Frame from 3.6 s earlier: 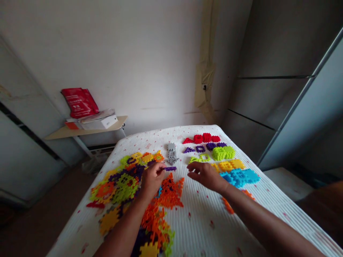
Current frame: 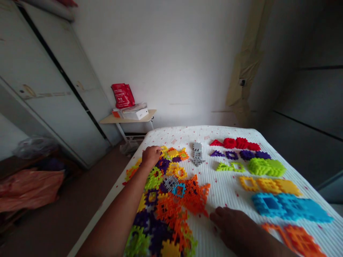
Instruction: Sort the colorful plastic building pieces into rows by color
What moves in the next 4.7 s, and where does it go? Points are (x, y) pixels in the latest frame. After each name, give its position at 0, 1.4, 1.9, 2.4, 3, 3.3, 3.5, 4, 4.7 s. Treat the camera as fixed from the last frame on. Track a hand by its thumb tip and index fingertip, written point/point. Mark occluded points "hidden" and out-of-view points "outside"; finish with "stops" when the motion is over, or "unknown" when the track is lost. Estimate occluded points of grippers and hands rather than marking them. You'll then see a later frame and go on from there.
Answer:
red triangle piece: (125, 183) hidden (140, 184) (146, 186) (141, 188) (150, 185) (162, 184) (192, 180) (194, 179)
left hand: (159, 152)/(162, 151) (136, 170)/(137, 165) (141, 187)/(141, 177) (140, 189)/(137, 181) (138, 189)/(135, 180) (145, 188)/(142, 181) (155, 188)/(152, 180) (184, 182)/(181, 183) (186, 192)/(194, 193)
right hand: (225, 230)/(212, 225) (221, 223)/(209, 217) (216, 213)/(207, 206) (214, 213)/(210, 212) (216, 216)/(210, 214) (215, 215)/(210, 213) (216, 210)/(211, 210) (205, 184)/(202, 184) (198, 181)/(198, 179)

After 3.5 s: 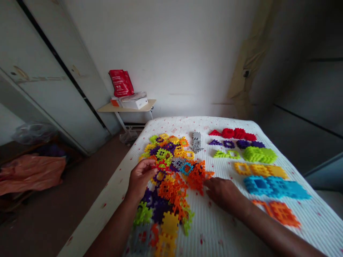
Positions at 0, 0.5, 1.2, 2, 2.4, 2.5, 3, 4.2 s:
red triangle piece: (163, 168) (192, 163) (194, 162) (187, 166) (187, 164) (187, 164) (205, 134) (214, 132)
left hand: (157, 169)/(154, 163) (184, 165)/(181, 166) (185, 173)/(193, 173) (183, 168)/(182, 170) (183, 168)/(181, 170) (184, 167)/(181, 170) (180, 162)/(177, 160) (176, 161)/(175, 161)
right hand: (211, 189)/(207, 189) (203, 166)/(200, 167) (197, 163)/(197, 162) (191, 168)/(187, 164) (193, 166)/(193, 167) (192, 165)/(191, 164) (209, 139)/(206, 134) (216, 131)/(214, 127)

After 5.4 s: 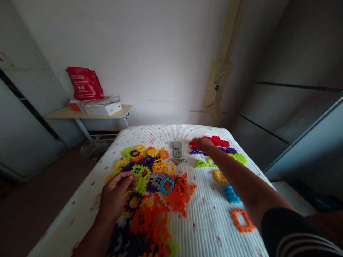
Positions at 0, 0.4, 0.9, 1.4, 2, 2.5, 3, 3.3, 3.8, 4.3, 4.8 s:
red triangle piece: (193, 143) (192, 143) (192, 140) (192, 140) (194, 140) (193, 140) (192, 141) (192, 141) (193, 142) (193, 142) (194, 135)

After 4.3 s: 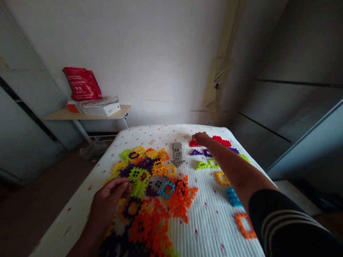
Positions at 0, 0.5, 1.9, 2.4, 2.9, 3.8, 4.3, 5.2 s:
red triangle piece: (193, 143) (195, 136) (193, 141) stops
pile of multicolored plastic pieces: (146, 196) (146, 196) (146, 196) (146, 196) (146, 196) (144, 203) (144, 202) (144, 209)
left hand: (129, 183)/(127, 181) (129, 183)/(128, 181) (129, 183)/(128, 182) (127, 182)/(127, 181) (101, 183)/(103, 180) outside outside (138, 174)/(136, 165)
right hand: (196, 143)/(194, 141) (194, 138)/(194, 136) (196, 143)/(193, 141) (197, 143)/(190, 137) (201, 203)/(186, 191) (174, 243)/(165, 220) (167, 253)/(163, 222) (148, 196)/(154, 181)

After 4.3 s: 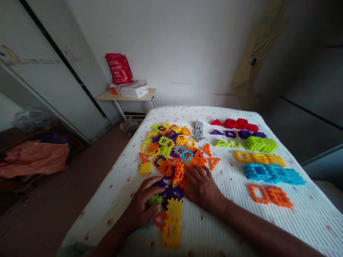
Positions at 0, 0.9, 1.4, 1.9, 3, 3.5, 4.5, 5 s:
pile of multicolored plastic pieces: (169, 161) (169, 167) (171, 172) (170, 172) (169, 167) (169, 168) (172, 165) (172, 165)
left hand: (159, 202)/(164, 190) (165, 140)/(163, 135) (164, 147)/(164, 150) (151, 138)/(151, 142) unknown
right hand: (186, 192)/(184, 174) (173, 155)/(177, 147) (180, 142)/(180, 142) (177, 146)/(176, 145) (180, 153)/(181, 144) (196, 166)/(197, 156) (204, 143)/(201, 138) (200, 138)/(202, 135)

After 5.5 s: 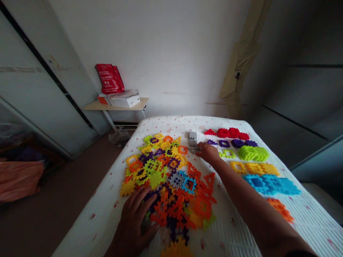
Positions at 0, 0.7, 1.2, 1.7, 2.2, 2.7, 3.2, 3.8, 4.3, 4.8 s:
orange square frame piece: (183, 150) (183, 150) (183, 150) (183, 150) (183, 150) (184, 149) (178, 151) (181, 171) (197, 183) (210, 193)
left hand: (154, 222)/(155, 196) (154, 222)/(155, 196) (154, 222)/(155, 196) (148, 217)/(152, 202) (172, 151)/(173, 149) (182, 154)/(182, 149) (176, 155)/(177, 148) (178, 178)/(181, 160) (192, 187)/(197, 168) (198, 194)/(201, 173)
right hand: (197, 153)/(198, 147) (194, 154)/(192, 150) (193, 153)/(191, 149) (208, 171)/(200, 167) (215, 183)/(205, 182) (208, 183)/(204, 185) (206, 185)/(204, 185) (206, 187)/(199, 183) (202, 193)/(197, 179) (219, 206)/(211, 187)

